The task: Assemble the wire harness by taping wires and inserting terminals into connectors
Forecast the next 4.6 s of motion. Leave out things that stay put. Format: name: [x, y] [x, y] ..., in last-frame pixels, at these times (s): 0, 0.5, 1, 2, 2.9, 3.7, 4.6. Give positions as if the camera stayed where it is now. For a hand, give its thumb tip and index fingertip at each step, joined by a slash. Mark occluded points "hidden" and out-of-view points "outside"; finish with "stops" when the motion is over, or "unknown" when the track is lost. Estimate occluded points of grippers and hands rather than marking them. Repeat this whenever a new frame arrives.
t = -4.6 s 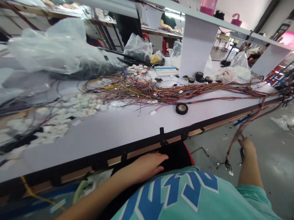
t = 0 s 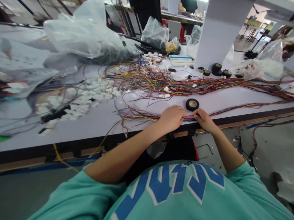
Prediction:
multicolored wire bundle with white connector: [191, 117] [189, 117] [190, 118] [186, 118] [185, 121] [187, 124] [195, 120]
left hand: [182, 117]/[183, 118] [182, 118]/[181, 117] [175, 119]/[174, 117] [177, 119]/[174, 119] [177, 125]/[174, 124] [172, 127]/[166, 126] [184, 120]/[181, 108]
right hand: [195, 116]/[194, 117] [191, 117]/[191, 118] [193, 114]/[195, 115] [181, 117]/[179, 119] [187, 104]/[186, 110] [194, 122]/[192, 123] [200, 118]/[196, 118]

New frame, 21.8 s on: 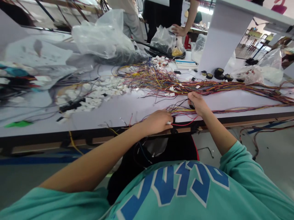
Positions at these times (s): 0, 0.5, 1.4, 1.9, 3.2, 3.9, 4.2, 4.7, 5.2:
multicolored wire bundle with white connector: [186, 114] [178, 111] [179, 112] [178, 112] [177, 114] [182, 110] [184, 110] [180, 114] [184, 112]
left hand: [173, 127]/[171, 126] [174, 110]/[171, 109] [173, 105]/[172, 107] [171, 104]/[168, 111] [171, 103]/[167, 110] [170, 95]/[167, 100] [184, 111]/[183, 105] [171, 116]/[167, 117] [181, 102]/[183, 101]
right hand: [186, 93]/[189, 98] [174, 103]/[171, 104] [181, 107]/[180, 112] [179, 111]/[179, 114] [176, 110]/[175, 114] [183, 106]/[180, 107] [186, 101]/[182, 102] [178, 107]/[176, 109] [179, 104]/[182, 109]

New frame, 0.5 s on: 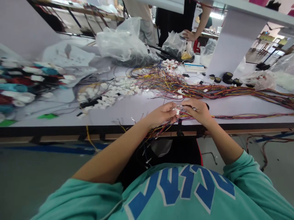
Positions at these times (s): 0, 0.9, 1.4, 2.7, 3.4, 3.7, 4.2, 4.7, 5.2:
left hand: [182, 113]/[179, 112] [181, 108]/[180, 110] [179, 107]/[176, 114] [179, 106]/[175, 112] [179, 99]/[176, 102] [191, 114]/[190, 109] [178, 118]/[174, 119] [189, 106]/[191, 105] [187, 97]/[189, 101]
right hand: [183, 107]/[179, 107] [189, 110]/[188, 116] [187, 114]/[187, 118] [184, 113]/[182, 117] [190, 110]/[187, 110] [193, 105]/[189, 105] [186, 110]/[183, 112] [187, 108]/[189, 112] [189, 107]/[189, 111]

